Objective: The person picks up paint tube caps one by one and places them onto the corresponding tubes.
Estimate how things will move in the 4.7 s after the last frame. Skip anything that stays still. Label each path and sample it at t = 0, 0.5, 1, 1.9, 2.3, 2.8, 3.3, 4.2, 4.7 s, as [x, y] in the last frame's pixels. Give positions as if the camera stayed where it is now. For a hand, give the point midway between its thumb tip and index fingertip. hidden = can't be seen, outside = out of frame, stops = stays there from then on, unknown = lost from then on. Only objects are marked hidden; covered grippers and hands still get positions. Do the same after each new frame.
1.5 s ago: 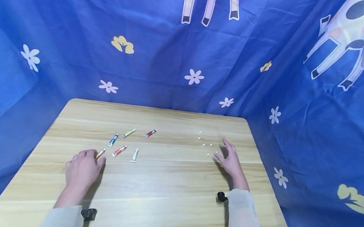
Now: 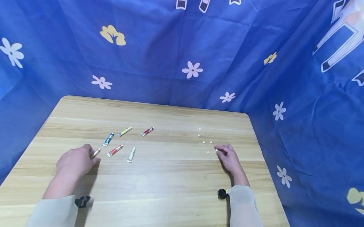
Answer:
orange paint tube: [96, 153] [96, 153] [96, 153] [96, 157] [96, 157] [92, 157] [105, 153] [130, 153] [145, 155]
small white tube cap: [216, 151] [216, 150] [217, 150] [221, 149] [223, 149] [228, 147] [238, 145] [218, 147] [197, 152]
left hand: [83, 159] [84, 160] [84, 160] [82, 161] [83, 158] [84, 155] [93, 154] [119, 154] [135, 155]
right hand: [207, 150] [207, 150] [207, 150] [212, 148] [213, 148] [218, 146] [228, 143] [208, 146] [187, 153]

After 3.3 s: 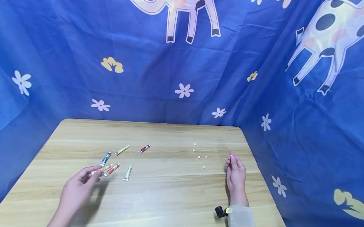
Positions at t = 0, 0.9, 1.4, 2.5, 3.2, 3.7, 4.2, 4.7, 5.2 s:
orange paint tube: [102, 169] [127, 167] [142, 169] [156, 173] [157, 174] [157, 175] [159, 176] stops
small white tube cap: [231, 156] [211, 157] [192, 164] [168, 172] [167, 173] [167, 174] [169, 176] stops
left hand: [90, 170] [116, 169] [132, 169] [146, 174] [148, 176] stops
right hand: [222, 154] [203, 157] [182, 165] [157, 174] [156, 175] [157, 176] [159, 177] [159, 176] [156, 180]

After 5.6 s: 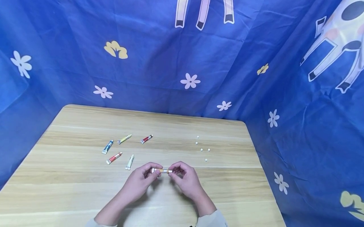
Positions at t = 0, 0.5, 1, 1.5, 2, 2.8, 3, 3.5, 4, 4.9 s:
orange paint tube: [161, 171] [160, 171] [161, 173] [161, 175] [163, 176] [163, 173] [165, 170] [167, 165] [165, 160] [166, 149]
small white tube cap: [171, 171] [169, 171] [170, 172] [170, 174] [172, 174] [171, 172] [172, 169] [172, 163] [170, 160] [171, 148]
left hand: [152, 171] [152, 174] [152, 175] [153, 176] [153, 179] [153, 175] [155, 173] [156, 168] [153, 162] [154, 150]
right hand: [159, 173] [158, 172] [159, 174] [161, 176] [163, 176] [162, 173] [163, 171] [164, 170] [182, 161] [203, 155]

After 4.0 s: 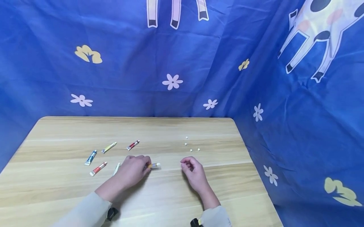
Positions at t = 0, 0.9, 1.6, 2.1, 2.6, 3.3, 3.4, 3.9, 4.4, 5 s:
orange paint tube: [152, 166] [153, 154] [151, 142] [151, 137] stops
small white tube cap: [158, 165] [158, 153] [156, 141] [157, 136] stops
left hand: [140, 169] [141, 156] [139, 143] [139, 138] [138, 137] [132, 138] [130, 139] [125, 142] [121, 147] [121, 147]
right hand: [171, 164] [193, 155] [189, 158] [187, 159] stops

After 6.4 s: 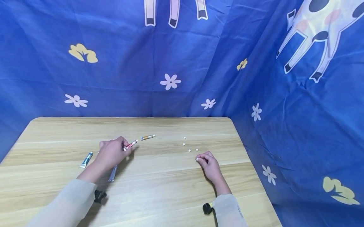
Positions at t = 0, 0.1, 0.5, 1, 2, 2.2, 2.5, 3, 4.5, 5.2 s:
dark red paint tube: [131, 145] [131, 146] [129, 152] [129, 161] [127, 174] [128, 177] [130, 179] [135, 181] [149, 187] [147, 187]
small white tube cap: [197, 159] [198, 159] [200, 157] [207, 154] [209, 155] [210, 155] [209, 155] [194, 160] [159, 182] [157, 184]
left hand: [120, 149] [120, 149] [117, 156] [119, 164] [117, 180] [118, 182] [120, 183] [124, 185] [137, 191] [136, 190]
right hand: [187, 159] [188, 159] [190, 157] [197, 155] [199, 156] [199, 155] [198, 156] [184, 162] [148, 184] [146, 185]

